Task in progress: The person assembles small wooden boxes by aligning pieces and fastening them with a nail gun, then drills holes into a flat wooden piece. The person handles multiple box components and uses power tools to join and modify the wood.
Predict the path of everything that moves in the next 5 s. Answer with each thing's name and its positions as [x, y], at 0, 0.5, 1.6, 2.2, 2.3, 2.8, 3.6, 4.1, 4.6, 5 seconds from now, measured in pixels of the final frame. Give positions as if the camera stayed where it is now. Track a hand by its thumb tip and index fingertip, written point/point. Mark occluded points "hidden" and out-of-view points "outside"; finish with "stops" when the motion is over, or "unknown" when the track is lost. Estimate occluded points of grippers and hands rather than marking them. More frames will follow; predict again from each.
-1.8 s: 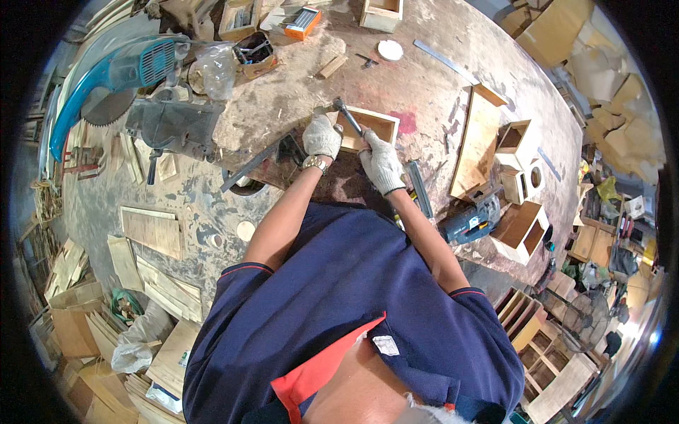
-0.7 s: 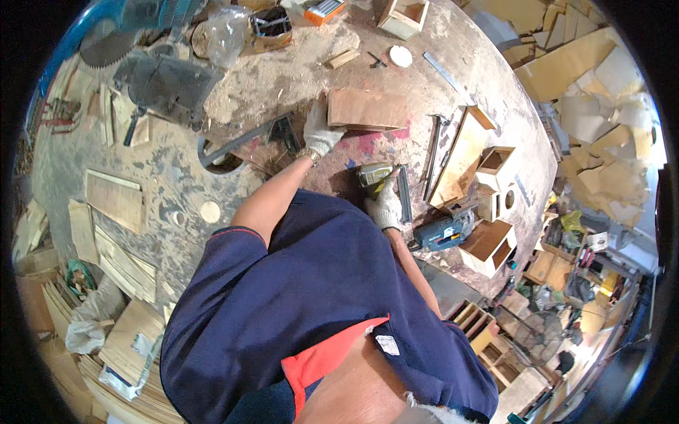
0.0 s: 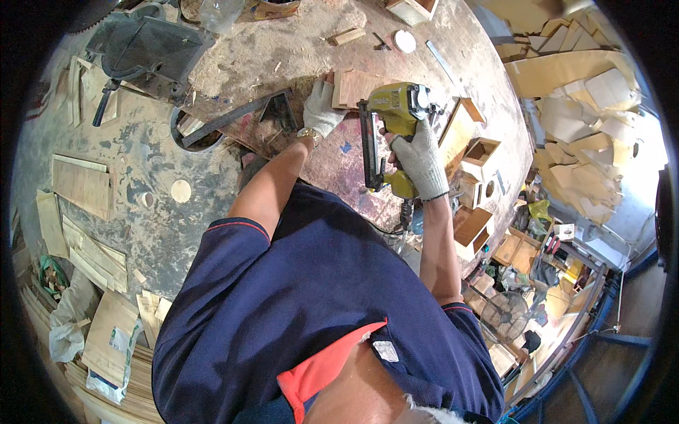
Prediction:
small wooden box with pencil-marked face: [363, 91] [362, 91] [384, 117] [379, 119] [378, 119] [383, 121] [384, 121] [347, 134] [348, 144] [348, 144]
yellow-green nail gun: [395, 129] [387, 125] [444, 180] [439, 166] [433, 168] [436, 184] [409, 189] stops
short wooden strip: [348, 36] [348, 36] [348, 36] [348, 36] [348, 36] [348, 36] [348, 36] [370, 55] [393, 78] [401, 142]
left hand: [351, 101]/[330, 70] [350, 101]/[332, 70] [375, 105]/[378, 93] [378, 103]/[380, 93] [379, 104]/[381, 93] [378, 104]/[384, 87] [328, 117]/[314, 101] [345, 55]/[341, 36] [375, 84]/[382, 59] [376, 149]/[386, 119]
right hand: [389, 133]/[399, 120] [379, 129]/[393, 118] [437, 179]/[448, 163] [429, 171]/[443, 145] [427, 171]/[441, 143] [429, 187]/[442, 169] [398, 141]/[425, 125] [358, 156]/[369, 156] [399, 137]/[407, 126] [413, 128]/[402, 129]

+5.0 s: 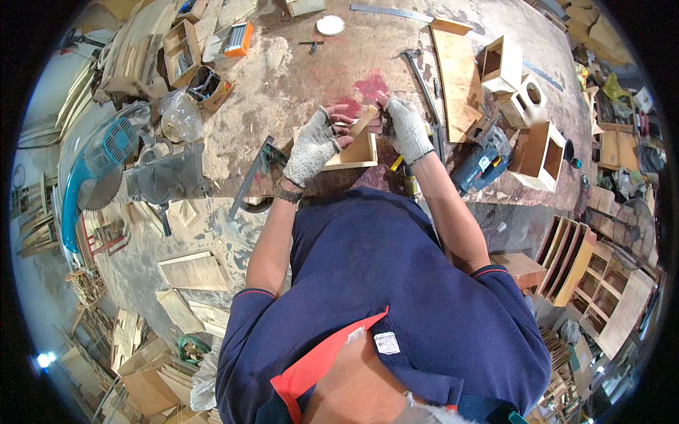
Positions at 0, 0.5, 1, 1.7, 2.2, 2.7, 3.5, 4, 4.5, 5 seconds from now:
small wooden box with pencil-marked face: [345, 149] [329, 146] [321, 144] [320, 147] [318, 145] [319, 145] [332, 122] [344, 124] stops
yellow-green nail gun: [422, 164] [422, 164] [422, 164] [422, 164] [422, 164] [422, 164] [418, 147] [416, 150] [372, 166] [367, 169]
short wooden strip: [362, 121] [340, 147] [348, 154] [346, 156] [346, 153] [349, 152] hidden hidden hidden hidden
left hand: [352, 141]/[345, 108] [339, 152]/[334, 142] [341, 157]/[337, 153] [340, 154]/[333, 151] [346, 165]/[335, 154] [342, 168]/[337, 152] [350, 152]/[332, 143] [356, 160]/[354, 142] [356, 155]/[356, 138] [356, 153]/[358, 137]
right hand: [377, 95]/[369, 104] [355, 164]/[362, 155] [363, 149]/[365, 143] [354, 144]/[357, 143] [352, 143]/[351, 140] [354, 144]/[352, 140] [410, 146]/[420, 141] [417, 154]/[437, 140] [393, 164]/[394, 143] [388, 167]/[387, 143]

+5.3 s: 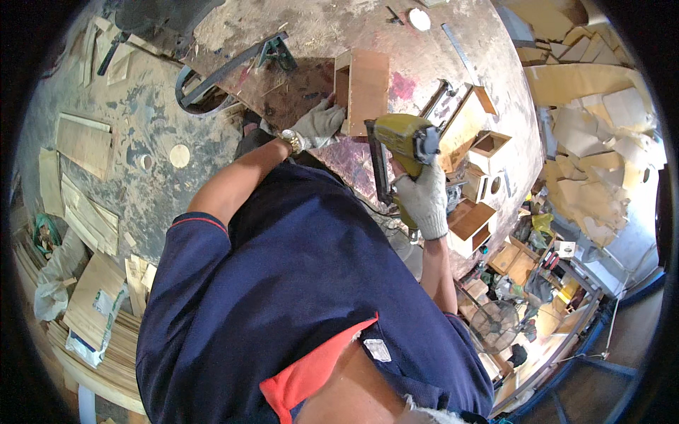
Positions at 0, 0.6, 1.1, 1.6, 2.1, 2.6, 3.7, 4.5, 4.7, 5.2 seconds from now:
small wooden box with pencil-marked face: [362, 92] [371, 82] [378, 88] [375, 107] [377, 107] [373, 102] [368, 80] [369, 85] [367, 85] [373, 81]
yellow-green nail gun: [402, 157] [423, 193] [423, 182] [397, 165] [392, 161] [385, 143] [455, 166] [423, 128] [425, 127] [428, 159]
left hand: [337, 130]/[348, 112] [346, 89]/[351, 65] [352, 94]/[351, 61] [342, 118]/[356, 81] [344, 118]/[359, 80] [344, 118]/[357, 75] [381, 67]/[388, 48] [379, 67]/[372, 61] [379, 68]/[372, 61] [384, 65]/[370, 56]
right hand: [397, 163]/[408, 145] [420, 192]/[428, 188] [418, 183]/[426, 177] [390, 173]/[403, 159] [386, 167]/[398, 153] [378, 148]/[395, 135] [452, 168]/[463, 159] [419, 131]/[432, 118] [420, 132]/[436, 115] [424, 161]/[437, 147]

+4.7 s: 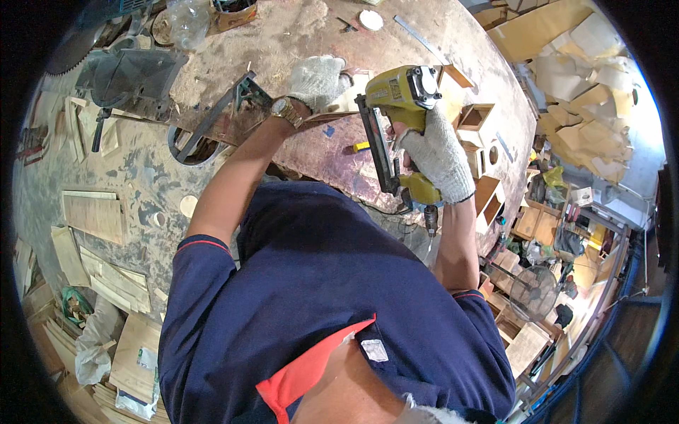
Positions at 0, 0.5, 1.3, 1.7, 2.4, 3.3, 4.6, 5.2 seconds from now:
yellow-green nail gun: [398, 120] [413, 147] [423, 131] [389, 87] [403, 91] stops
long twist drill bit: hidden hidden hidden hidden hidden hidden [501, 221] [477, 218]
left hand: [344, 77]/[337, 72] [348, 73]/[333, 68] [303, 134]/[300, 106] [277, 131]/[263, 111] [297, 144]/[291, 129] [368, 252]/[368, 249] [435, 246]/[440, 242] [449, 255]/[455, 250]
right hand: [393, 125]/[405, 105] [409, 150]/[419, 133] [414, 141]/[433, 134] [379, 99]/[394, 83] [373, 154]/[381, 154] [329, 272]/[326, 275] [451, 264]/[450, 268] [484, 237]/[482, 241]

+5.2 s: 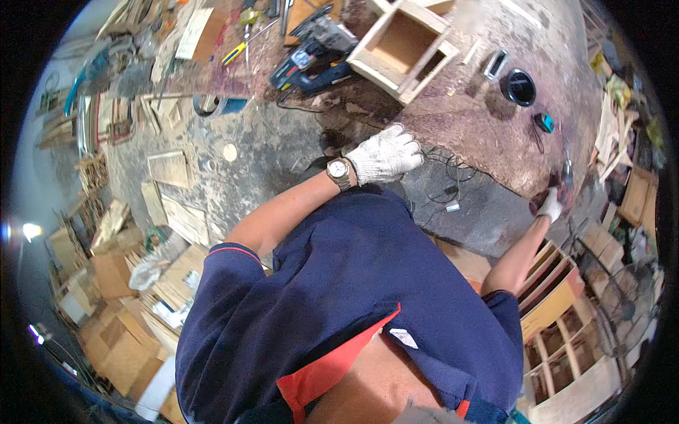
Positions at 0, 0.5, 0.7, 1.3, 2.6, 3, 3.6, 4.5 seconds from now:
yellow-green nail gun: [253, 13] [253, 13] [253, 13] [253, 13] [253, 13] [253, 13] [253, 13] outside
red and black cordless drill: [559, 191] [387, 153] [270, 140] [201, 141] [180, 79] [186, 79] [189, 80] [255, 84]
long twist drill bit: [471, 110] [341, 93] [241, 114] [179, 119] [180, 43] [192, 41] hidden hidden
left hand: [403, 170]/[415, 161] [317, 155]/[323, 130] [228, 129]/[249, 120] [189, 123]/[190, 122] [176, 53]/[177, 58] [179, 47]/[180, 54] [169, 19]/[177, 22] [264, 26]/[265, 26]
right hand: [551, 186]/[551, 195] [370, 162]/[378, 154] [286, 151]/[292, 136] [227, 132]/[225, 121] [210, 79]/[213, 69] [219, 81]/[224, 72] [203, 86]/[211, 77] [260, 96]/[273, 92]

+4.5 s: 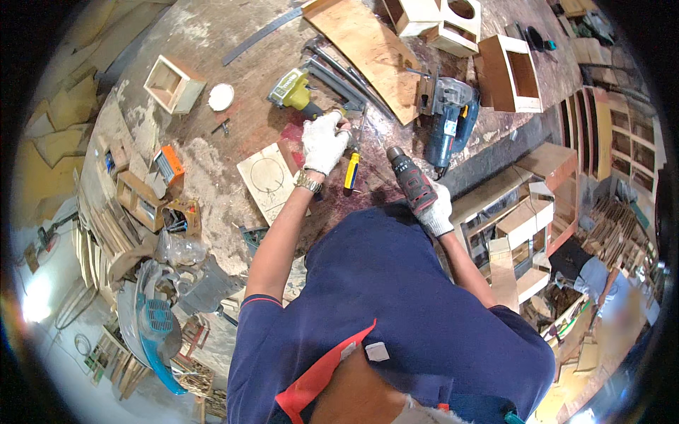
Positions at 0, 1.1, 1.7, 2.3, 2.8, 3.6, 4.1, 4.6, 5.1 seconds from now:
small wooden box with pencil-marked face: [271, 182] [271, 182] [271, 182] [271, 182] [271, 182] [271, 182] [271, 182] [271, 182] [292, 160]
red and black cordless drill: [413, 182] [412, 158] [427, 160] [394, 199] [384, 197] [377, 236] [381, 245] [383, 184] [347, 171]
short metal drill bit: hidden hidden hidden [297, 190] [276, 218] [317, 182] [327, 193] [323, 168] [309, 186]
left hand: [347, 126]/[342, 125] [355, 89]/[359, 78] [358, 91]/[350, 84] [295, 203]/[306, 190] [288, 224]/[301, 211] [304, 242]/[325, 233] [346, 236]/[341, 237] [271, 206]/[267, 198] [285, 152]/[259, 156]
right hand: [409, 188]/[409, 176] [398, 171]/[408, 160] [413, 176]/[422, 164] [396, 204]/[383, 188] [380, 226]/[370, 210] [376, 218]/[365, 201] [387, 214]/[373, 204] [379, 215]/[380, 188] [359, 200]/[353, 171]

